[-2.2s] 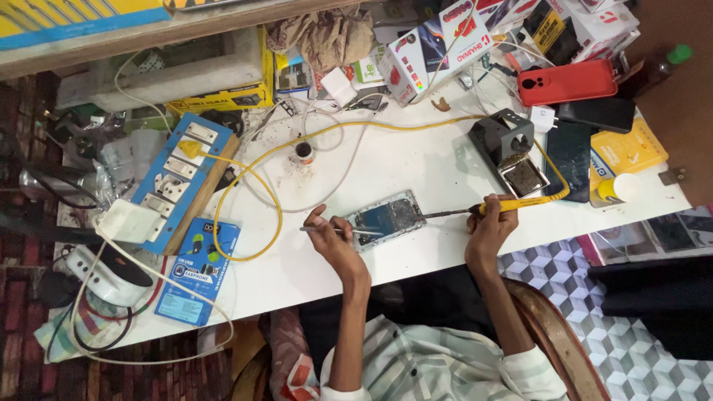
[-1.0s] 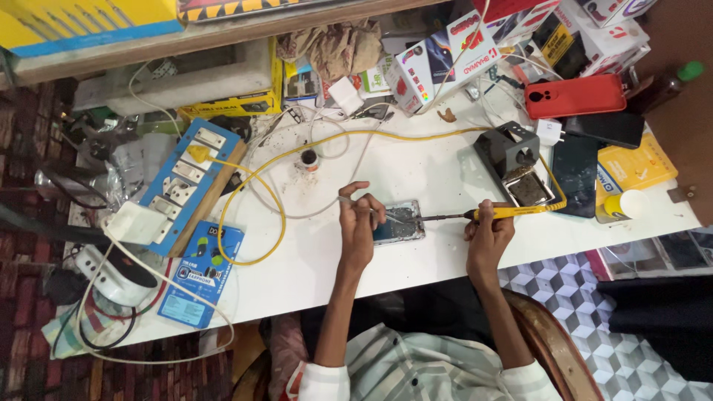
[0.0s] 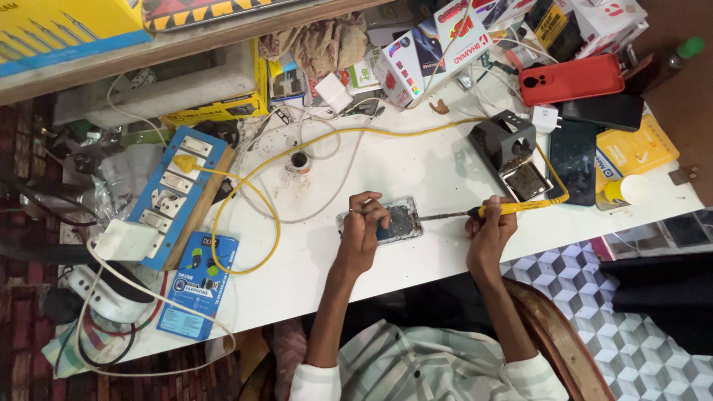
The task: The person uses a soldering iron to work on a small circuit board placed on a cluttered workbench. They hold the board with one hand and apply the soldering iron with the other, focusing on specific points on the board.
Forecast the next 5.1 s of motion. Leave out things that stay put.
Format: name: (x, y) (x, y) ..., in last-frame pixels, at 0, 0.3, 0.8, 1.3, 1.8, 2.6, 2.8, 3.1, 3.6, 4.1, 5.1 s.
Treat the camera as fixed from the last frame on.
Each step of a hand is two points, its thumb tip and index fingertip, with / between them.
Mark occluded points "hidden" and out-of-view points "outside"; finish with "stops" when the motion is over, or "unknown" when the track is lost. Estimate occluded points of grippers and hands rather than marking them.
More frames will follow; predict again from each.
left hand: (375, 209)/(379, 199) (376, 208)/(376, 198) (373, 207)/(377, 197) (373, 206)/(376, 197) (373, 207)/(376, 197) (372, 205)/(378, 211) (372, 207)/(376, 200) (377, 206)/(379, 199) (377, 206)/(377, 197) (376, 208)/(384, 221) (373, 208)/(380, 214)

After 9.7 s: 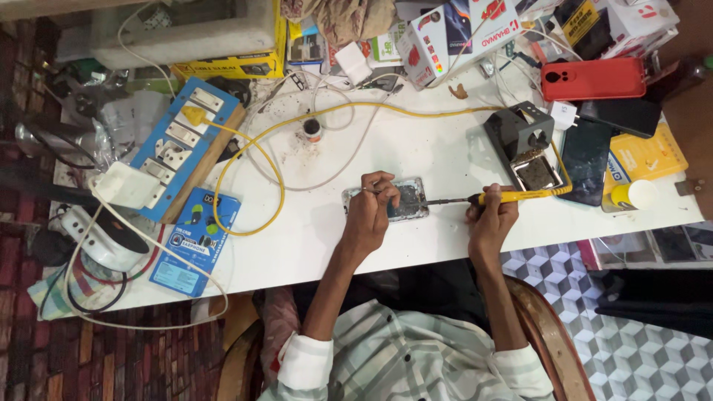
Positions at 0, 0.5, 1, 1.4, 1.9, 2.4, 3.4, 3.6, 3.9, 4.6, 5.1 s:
yellow soldering iron: (492, 197) (494, 199) (490, 197) (496, 205) (504, 205) (504, 204) (507, 203) stops
opened phone with exposed circuit board: (385, 200) (385, 201) (386, 200) (389, 204) (392, 199) (389, 197) (394, 196) (393, 195) (396, 194) (403, 197) (400, 199)
left hand: (388, 184)/(388, 183) (388, 184)/(390, 189) (388, 184)/(388, 178) (388, 186)/(389, 191) (391, 184)/(394, 179) (390, 183)/(389, 177) (395, 183)/(396, 179) (399, 182)/(401, 196) (403, 186)/(403, 204) (380, 169)/(388, 159) (374, 164)/(387, 157)
right hand: (498, 186)/(487, 192) (501, 186)/(492, 192) (492, 187)/(484, 193) (500, 192)/(491, 198) (509, 190)/(500, 198) (509, 191)/(504, 197) (512, 192)/(504, 200) (518, 194)/(512, 201) stops

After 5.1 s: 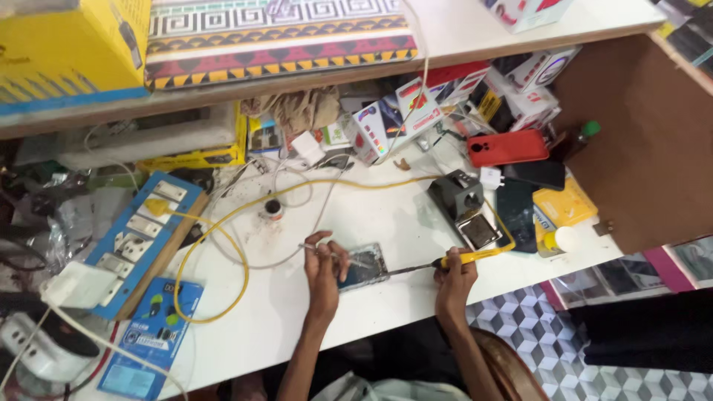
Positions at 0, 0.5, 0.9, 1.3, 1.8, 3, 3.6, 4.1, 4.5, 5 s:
metal tweezers: (332, 255) (340, 248) (340, 248) (345, 244) (353, 250) (347, 251) (346, 250) (342, 249) stops
left hand: (322, 239)/(334, 230) (326, 236)/(338, 228) (329, 236)/(339, 229) (333, 234)/(343, 226) (348, 239)/(359, 237) (340, 236)/(352, 232) (340, 235)/(352, 232) (332, 235)/(347, 231) stops
right hand: (456, 248)/(452, 252) (456, 247)/(452, 255) (453, 247)/(448, 256) (452, 248)/(448, 256) (450, 248)/(445, 258) (445, 245)/(441, 255) stops

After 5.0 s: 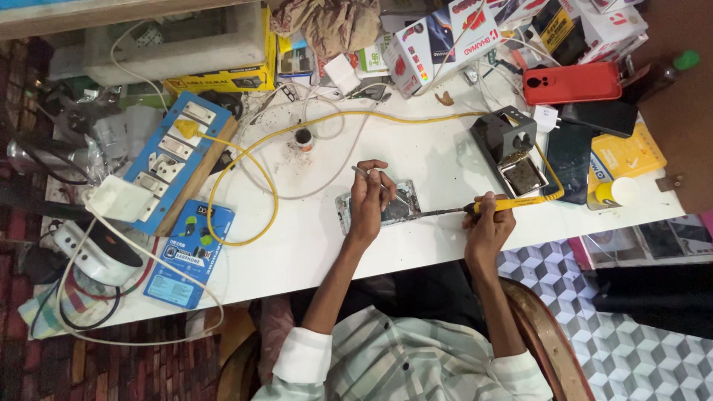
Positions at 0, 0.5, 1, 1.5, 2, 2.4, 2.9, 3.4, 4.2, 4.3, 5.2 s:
metal tweezers: (381, 186) (382, 189) (381, 188) (360, 199) (373, 199) (375, 199) (375, 201) (372, 202) (375, 205) (375, 205) (369, 206)
left hand: (373, 169)/(387, 168) (374, 171)/(388, 169) (373, 172)/(387, 171) (357, 190)/(359, 177) (373, 188)/(381, 179) (375, 191)/(384, 184) (379, 193)/(381, 194) (373, 193)/(376, 195) (378, 198)/(381, 203) stops
right hand: (491, 194)/(480, 203) (492, 196)/(479, 206) (489, 196)/(478, 207) (495, 198)/(483, 207) (501, 199)/(490, 204) (502, 196)/(493, 201) (504, 193)/(495, 207) (501, 196)/(498, 209) (494, 198)/(492, 209) stops

